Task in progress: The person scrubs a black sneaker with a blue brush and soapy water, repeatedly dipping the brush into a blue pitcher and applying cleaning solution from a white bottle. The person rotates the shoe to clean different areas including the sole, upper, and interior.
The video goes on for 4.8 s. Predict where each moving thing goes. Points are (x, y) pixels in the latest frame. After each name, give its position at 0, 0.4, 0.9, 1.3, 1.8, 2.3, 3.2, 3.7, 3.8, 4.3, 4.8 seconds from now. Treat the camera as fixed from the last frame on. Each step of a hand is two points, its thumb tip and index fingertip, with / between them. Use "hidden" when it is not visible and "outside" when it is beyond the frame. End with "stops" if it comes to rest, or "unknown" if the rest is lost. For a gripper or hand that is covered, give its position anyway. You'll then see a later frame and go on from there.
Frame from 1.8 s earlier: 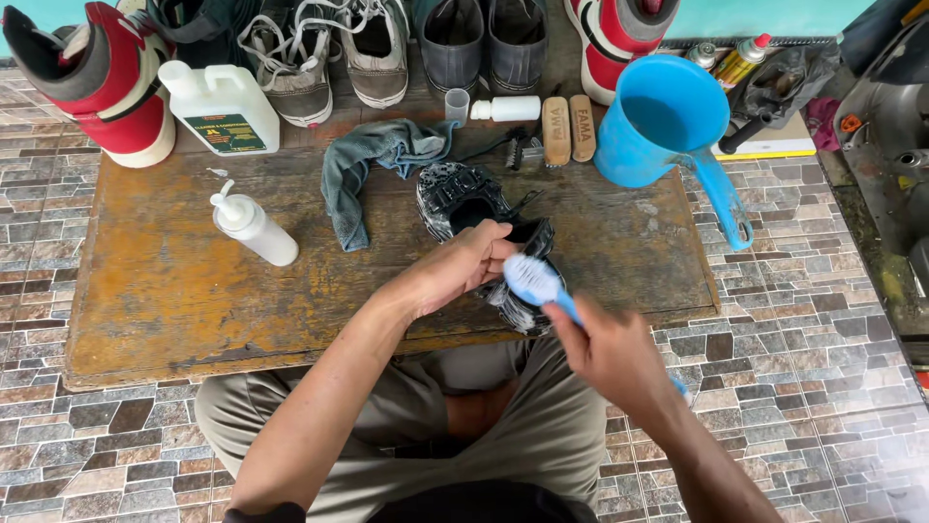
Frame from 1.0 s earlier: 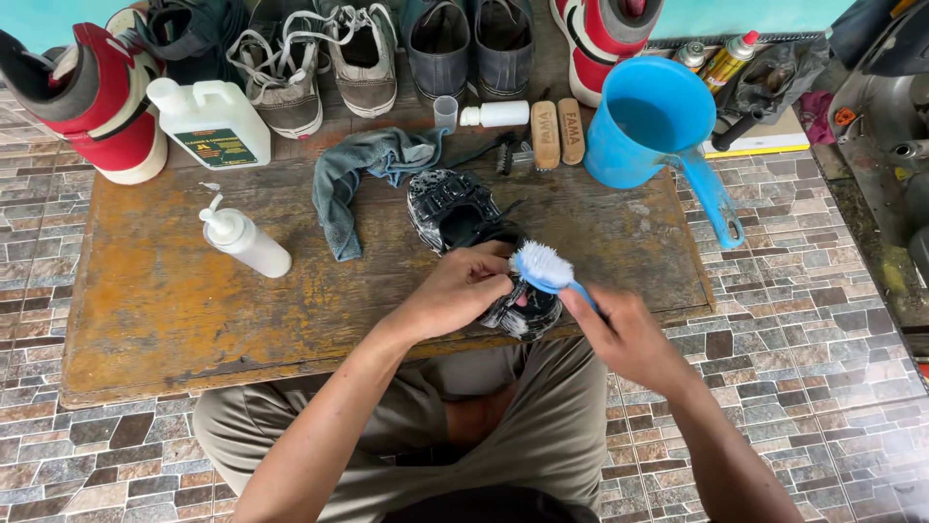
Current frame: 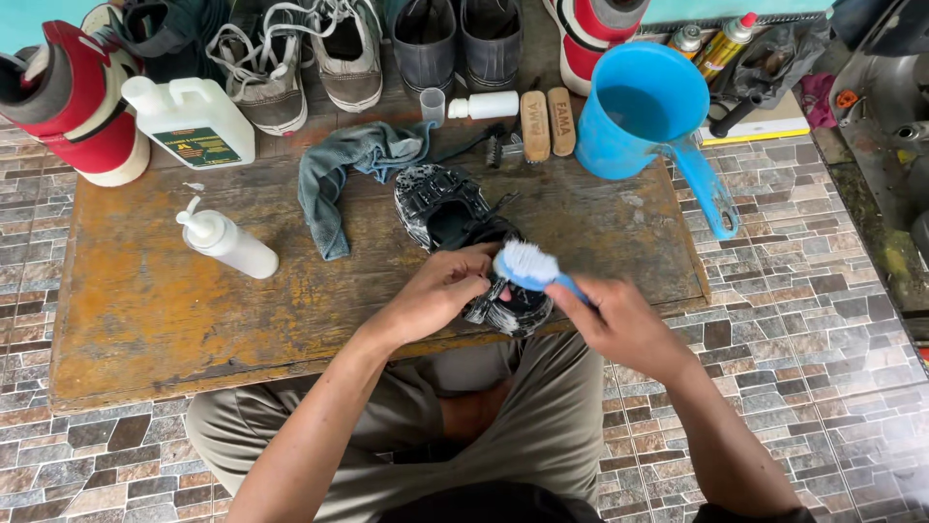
blue scrub brush with white bristles: (560, 282) (565, 268) (563, 268) (562, 266) (565, 274) (565, 292) (533, 322) (593, 282) (572, 280) (590, 253) (569, 254)
left hand: (492, 281)/(478, 295) (492, 282)/(474, 297) (490, 282)/(469, 292) (495, 286)/(477, 301) (491, 283)/(478, 302) (489, 252)/(511, 266) (502, 233)/(526, 259) (510, 262)/(507, 296) (499, 262)/(501, 295) (494, 256)/(498, 296) (492, 260)/(525, 272)
right hand: (549, 286)/(583, 323) (554, 276)/(576, 318) (550, 281)/(569, 323) (547, 279)/(568, 320) (554, 283)/(573, 326) (551, 304)/(575, 346) (520, 340)/(545, 358) (587, 295)/(605, 330) (566, 289)/(582, 325) (587, 257)/(599, 303) (573, 246)/(578, 298)

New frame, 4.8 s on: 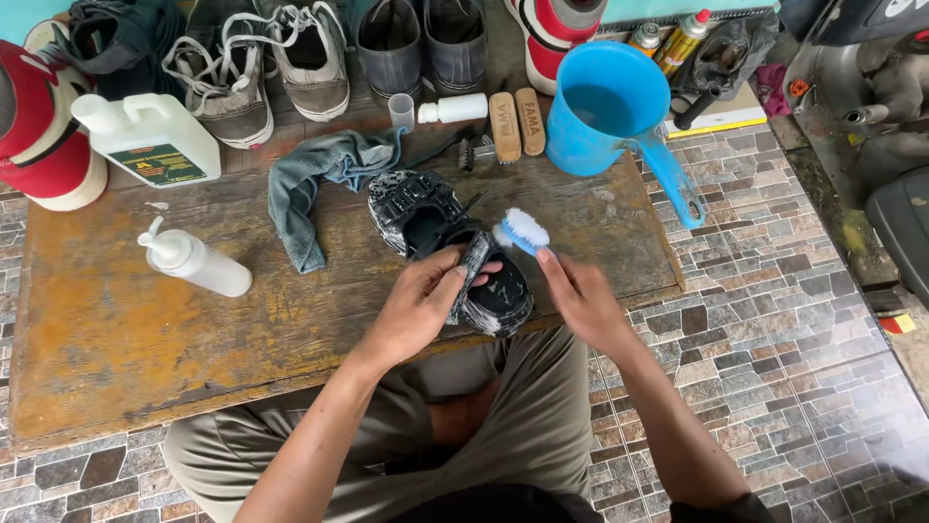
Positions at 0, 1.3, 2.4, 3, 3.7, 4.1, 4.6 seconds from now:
black soapy shoe: (447, 244) (426, 270) (406, 263) stops
blue scrub brush with white bristles: (543, 251) (546, 286) (468, 303) (474, 303) (467, 295) (454, 298) (461, 272)
left hand: (466, 262)/(499, 272) (443, 288)/(443, 288) (392, 272)/(406, 292) (391, 273)/(413, 288) (389, 272)/(413, 287) (392, 270)/(410, 291) (390, 266)/(401, 296)
right hand: (547, 243)/(554, 295) (548, 293)/(547, 341) (466, 304)/(492, 347) (470, 306)/(495, 353) (465, 300)/(484, 346) (446, 300)/(470, 338) (454, 279)/(472, 317)

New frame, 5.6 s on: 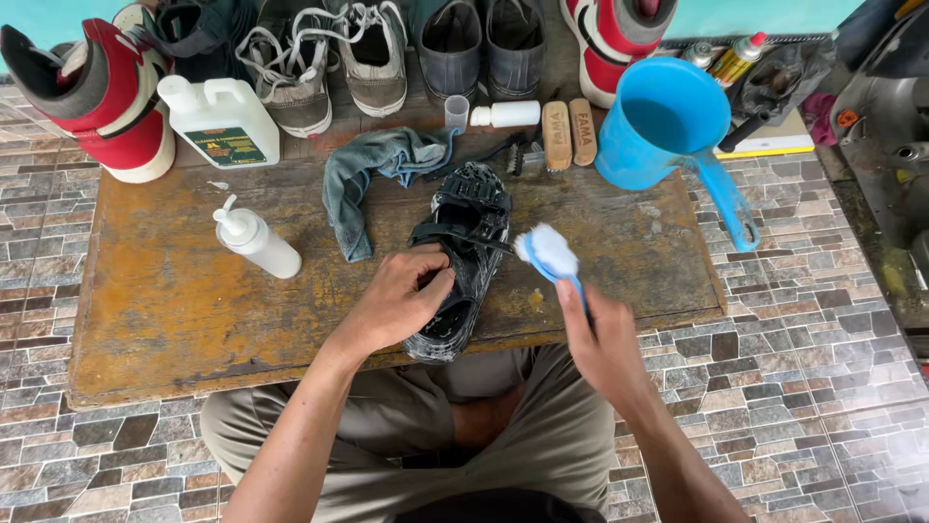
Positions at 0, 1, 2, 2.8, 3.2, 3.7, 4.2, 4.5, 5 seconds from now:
blue scrub brush with white bristles: (568, 276) (542, 310) (525, 292) (542, 297) (528, 254) (537, 251) (511, 242) (540, 284) (538, 306)
left hand: (444, 268)/(450, 298) (447, 268)/(447, 301) (467, 240)/(450, 282) (463, 251)/(456, 276) (464, 252)/(459, 270) (461, 252)/(460, 266) (462, 250)/(459, 282) stops
right hand: (563, 285)/(578, 333) (541, 320)/(543, 365) (528, 293)/(532, 340) (539, 303)/(563, 343) (523, 261)/(535, 301) (533, 258)/(545, 299) (507, 247)/(533, 286) (538, 285)/(565, 328) (532, 311)/(557, 355)

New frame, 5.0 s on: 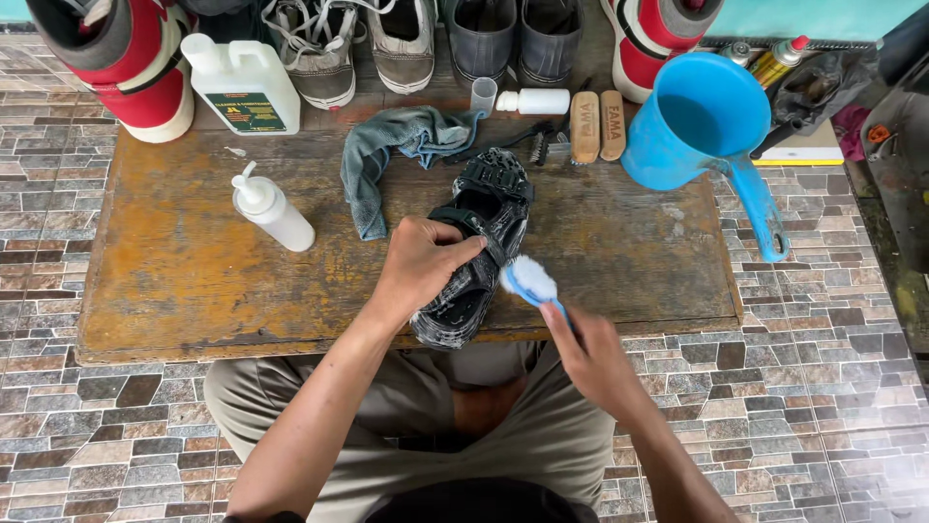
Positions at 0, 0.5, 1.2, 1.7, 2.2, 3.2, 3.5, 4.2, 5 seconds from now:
black soapy shoe: (473, 247) (472, 249) (472, 252) (471, 254) (465, 255) (495, 267) (490, 260) (500, 272) (496, 276)
blue scrub brush with white bristles: (552, 302) (528, 326) (540, 321) (538, 300) (539, 340) (589, 328) (593, 324) (636, 324) (567, 301)
left hand: (479, 242)/(468, 270) (485, 243)/(456, 277) (471, 242)/(472, 262) (477, 242)/(462, 279) (420, 339)/(425, 303) (426, 275)/(492, 252) (432, 255)/(457, 259) (515, 284)/(506, 257) (494, 247)/(505, 265)
right hand: (545, 307)/(567, 353) (520, 340)/(541, 363) (532, 325)/(541, 360) (532, 308)/(547, 346) (531, 352)/(547, 386) (537, 352)/(558, 352) (543, 349)/(562, 351) (607, 332)/(605, 346) (565, 306)/(557, 346)

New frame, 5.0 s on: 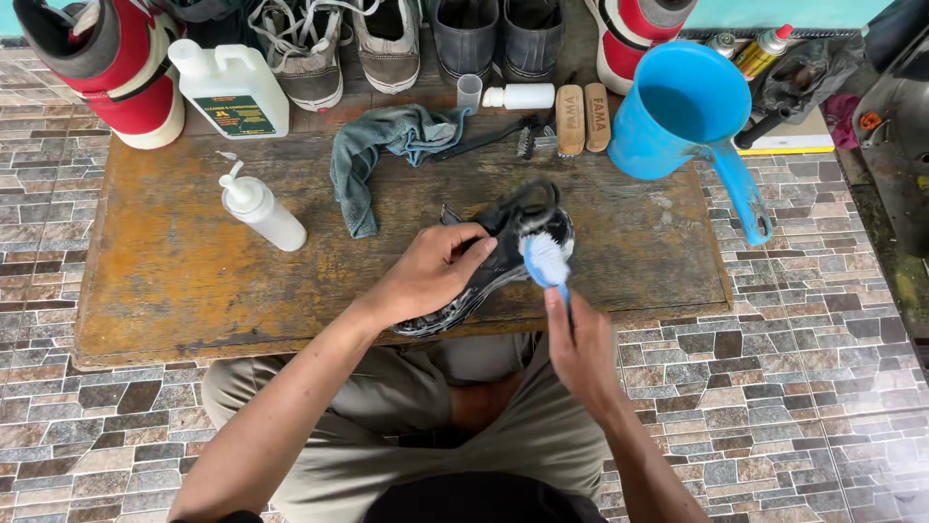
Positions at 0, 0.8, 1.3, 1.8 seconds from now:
black soapy shoe: (486, 264) (488, 226) (503, 239) (500, 240)
blue scrub brush with white bristles: (557, 288) (723, 182) (711, 101) (700, 104)
left hand: (483, 235)/(495, 254) (500, 238)/(488, 239) (507, 235)/(504, 238) (511, 231)/(504, 252)
right hand: (556, 292)/(549, 333) (720, 202)/(718, 212) (696, 97)/(709, 95) (684, 102)/(700, 97)

